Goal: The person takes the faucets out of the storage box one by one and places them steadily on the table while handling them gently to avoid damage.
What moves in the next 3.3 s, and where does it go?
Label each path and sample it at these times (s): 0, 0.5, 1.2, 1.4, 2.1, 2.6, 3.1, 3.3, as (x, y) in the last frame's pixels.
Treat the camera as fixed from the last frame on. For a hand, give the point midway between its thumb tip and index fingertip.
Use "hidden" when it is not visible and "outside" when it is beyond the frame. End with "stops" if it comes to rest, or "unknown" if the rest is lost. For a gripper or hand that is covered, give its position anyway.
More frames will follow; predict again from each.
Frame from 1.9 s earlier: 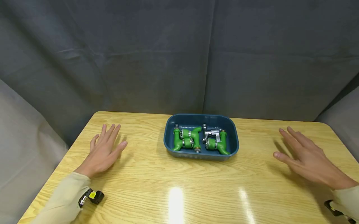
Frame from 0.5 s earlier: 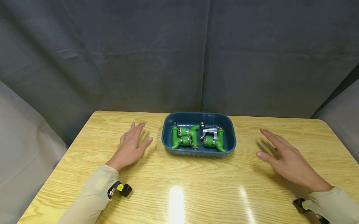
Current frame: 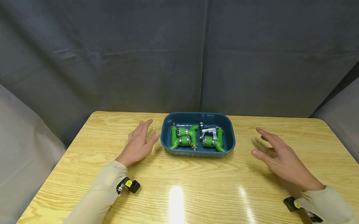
left hand: (161, 126) (168, 124) (173, 120) (174, 119) (173, 123) stops
right hand: (258, 139) (254, 139) (253, 139) (253, 138) (247, 135) (241, 131) (235, 125) (232, 123)

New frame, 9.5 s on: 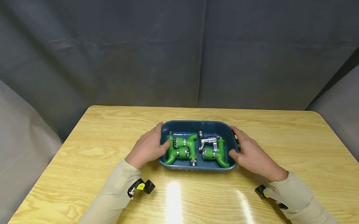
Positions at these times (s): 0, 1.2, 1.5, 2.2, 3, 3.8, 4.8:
left hand: (172, 131) (167, 134) stops
right hand: (234, 136) (234, 136) (234, 136) (234, 136) (233, 135) (237, 131) (224, 136)

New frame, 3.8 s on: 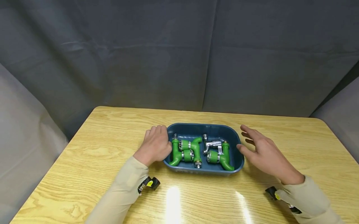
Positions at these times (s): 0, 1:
right hand: (242, 134) (229, 139)

